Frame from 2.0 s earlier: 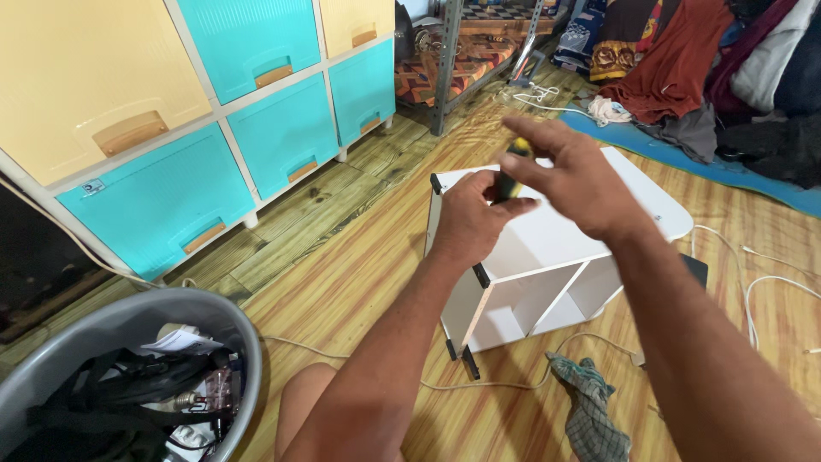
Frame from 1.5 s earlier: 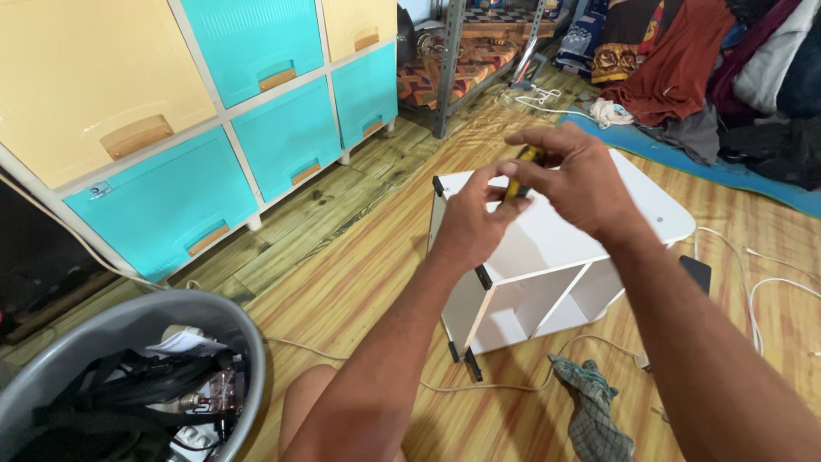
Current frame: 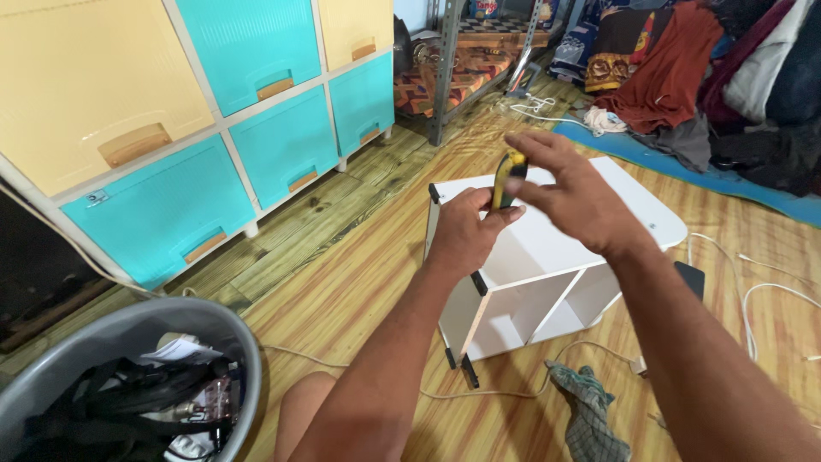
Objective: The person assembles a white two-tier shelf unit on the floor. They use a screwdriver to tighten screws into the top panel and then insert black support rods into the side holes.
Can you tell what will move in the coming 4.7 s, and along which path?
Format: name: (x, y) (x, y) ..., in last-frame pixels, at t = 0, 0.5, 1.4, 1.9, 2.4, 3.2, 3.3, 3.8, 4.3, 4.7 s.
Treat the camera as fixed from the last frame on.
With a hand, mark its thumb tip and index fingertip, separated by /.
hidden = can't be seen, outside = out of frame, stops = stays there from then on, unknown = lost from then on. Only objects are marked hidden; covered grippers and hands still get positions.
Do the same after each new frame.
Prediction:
green and yellow screwdriver: (505, 190) (516, 192) (503, 194) (509, 200) (510, 198) (511, 203) (504, 207) (504, 199) stops
left hand: (522, 214)/(507, 209) (524, 218)/(511, 206) (521, 219)/(509, 213) (527, 221)/(503, 204) (520, 221)/(510, 213) (522, 225)/(509, 215) (524, 227)/(511, 215) (517, 228)/(503, 228) stops
right hand: (506, 181)/(506, 141) (507, 181)/(511, 144) (499, 186)/(500, 143) (502, 185)/(505, 153) (503, 186)/(505, 138) (502, 193)/(509, 151) (494, 193)/(499, 148) (493, 188)/(492, 146) (495, 182)/(502, 140) (498, 183)/(498, 135)

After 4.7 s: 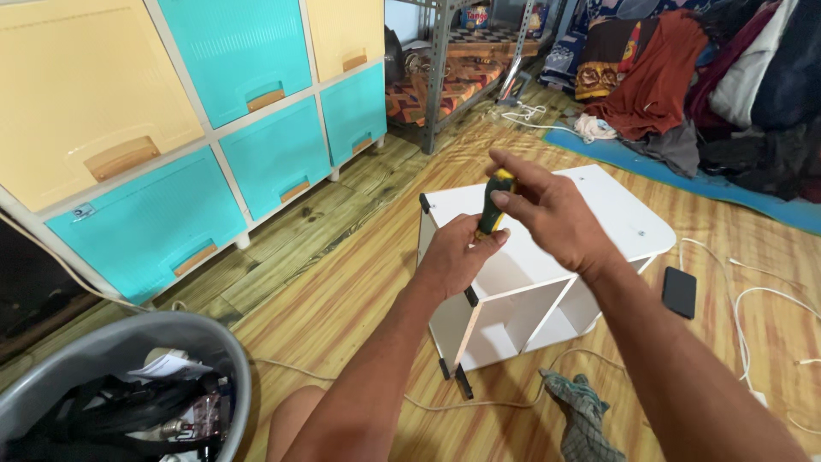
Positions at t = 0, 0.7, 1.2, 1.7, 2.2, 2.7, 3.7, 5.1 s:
green and yellow screwdriver: (493, 212) (496, 212) (496, 214) (493, 213) (490, 216) (504, 214) (686, 186) (691, 186)
left hand: (507, 237)/(495, 238) (509, 232)/(497, 235) (508, 234)/(499, 238) (505, 233)/(494, 240) (503, 236)/(497, 227) (506, 239)/(502, 245) (649, 259)/(629, 228) (650, 242)/(655, 226)
right hand: (489, 198)/(489, 151) (490, 199)/(490, 159) (488, 200)/(490, 163) (490, 204)/(489, 161) (489, 205)/(486, 165) (498, 196)/(508, 160) (676, 177)/(723, 130) (681, 175)/(709, 136)

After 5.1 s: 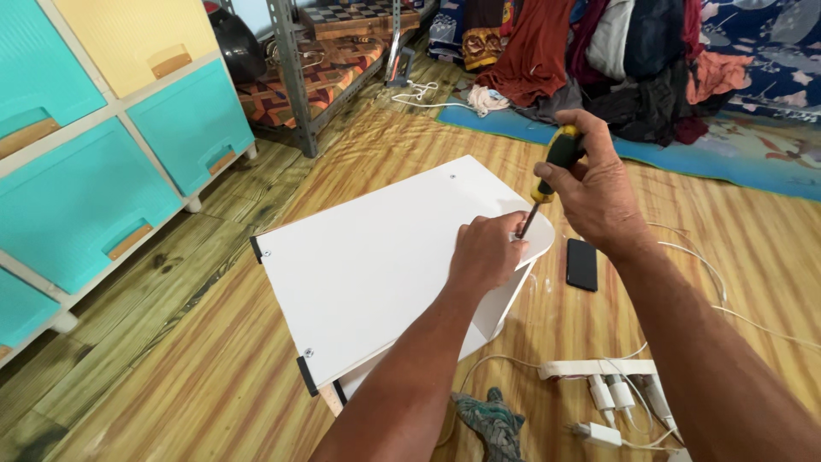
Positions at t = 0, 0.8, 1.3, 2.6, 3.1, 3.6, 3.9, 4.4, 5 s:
left hand: (525, 243)/(528, 223) (522, 248)/(523, 227) (522, 249)/(522, 226) (529, 251)/(514, 204) (530, 251)/(524, 215) (528, 247)/(524, 233) stops
right hand: (538, 171)/(557, 122) (543, 168)/(566, 118) (539, 169)/(563, 120) (546, 167)/(569, 118) (545, 181)/(553, 133) (570, 194)/(573, 162) (553, 178)/(556, 151) (544, 159)/(551, 129) (537, 154)/(551, 120)

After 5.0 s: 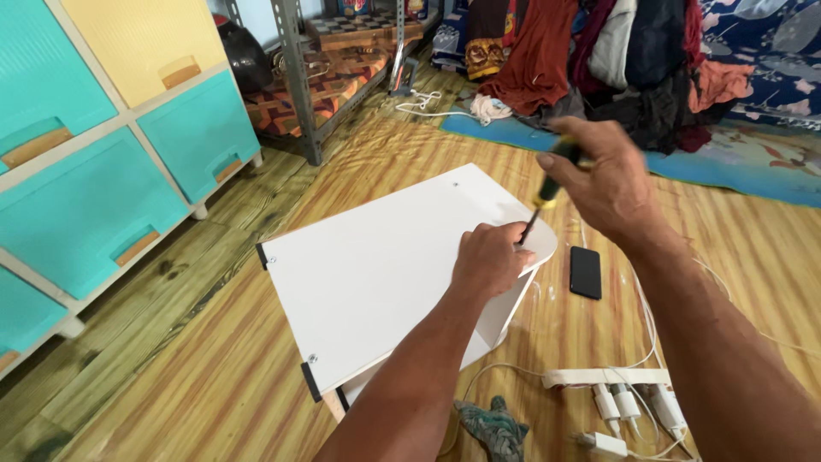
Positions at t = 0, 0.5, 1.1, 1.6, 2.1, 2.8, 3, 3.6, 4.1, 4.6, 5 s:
green and yellow screwdriver: (549, 190) (553, 190) (551, 193) (545, 187) (543, 188) (547, 176) (530, 157) (483, 125) (476, 129) stops
left hand: (531, 254)/(527, 236) (533, 254)/(527, 237) (533, 255)/(526, 238) (542, 223)/(532, 223) (537, 221)/(532, 226) (534, 218)/(525, 223) (513, 207)/(507, 211) (469, 189)/(459, 170) (464, 192)/(460, 172) (463, 192)/(461, 177) (455, 174)/(466, 164)
right hand: (540, 160)/(554, 126) (544, 164)/(560, 123) (548, 174)/(560, 133) (544, 171)/(551, 130) (531, 163)/(541, 128) (537, 166)/(553, 113) (531, 141)/(554, 90) (482, 113)/(503, 70) (473, 117)/(488, 76) (465, 101)/(479, 79) (460, 97)/(473, 79)

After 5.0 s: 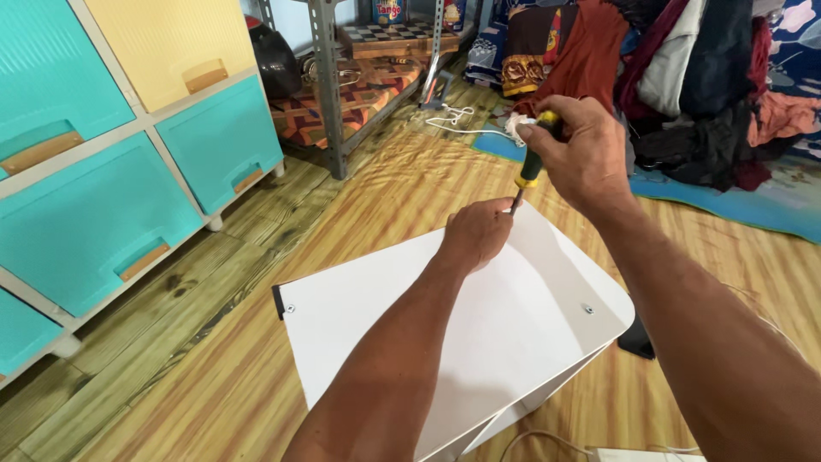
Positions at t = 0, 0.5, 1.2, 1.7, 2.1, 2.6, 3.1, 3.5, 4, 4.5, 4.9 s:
green and yellow screwdriver: (530, 171) (526, 172) (542, 178) (602, 232) (641, 312) (620, 364) (559, 394) (533, 364) (481, 302) (452, 328) (379, 393)
white two-tier shelf unit: (453, 330) (453, 330) (453, 330) (453, 330) (453, 330) (453, 330) (438, 334) (436, 336) (408, 330) (428, 322) (406, 338)
left hand: (504, 216)/(516, 204) (514, 210)/(512, 220) (529, 224)/(510, 214) (571, 286)/(531, 246) (547, 351)/(552, 292) (536, 348)/(560, 297) (563, 345)/(569, 286) (549, 333)/(562, 285) (481, 242)/(506, 203) (417, 244)/(429, 185) (341, 280)/(321, 233)
right hand: (524, 134)/(538, 113) (529, 131)/(537, 108) (539, 150)/(578, 134) (632, 192)/(660, 190) (702, 275)/(705, 285) (658, 321)/(662, 319) (584, 320)/(559, 332) (574, 317)/(550, 312) (535, 251)/(508, 232) (501, 231)/(470, 232) (408, 275)/(387, 297)

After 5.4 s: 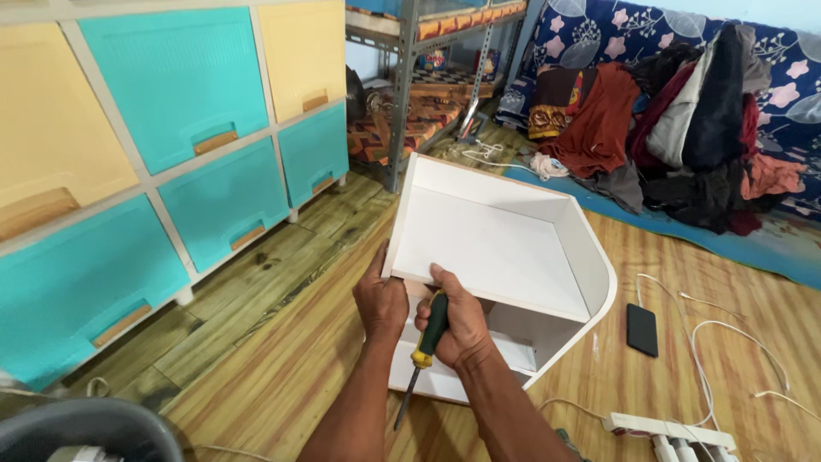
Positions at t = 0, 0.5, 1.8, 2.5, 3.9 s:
green and yellow screwdriver: (425, 352) (424, 373) (572, 417) (542, 397) (577, 334)
white two-tier shelf unit: (494, 276) (483, 287) (460, 290) (456, 291) (468, 236)
left hand: (394, 270)/(387, 240) (396, 287)/(371, 276) (569, 346)/(553, 357) (536, 346)/(537, 346) (501, 194)/(492, 187)
right hand: (438, 266)/(432, 281) (428, 283)/(421, 298) (603, 352)/(584, 355) (553, 320)/(538, 329) (501, 287)/(515, 231)

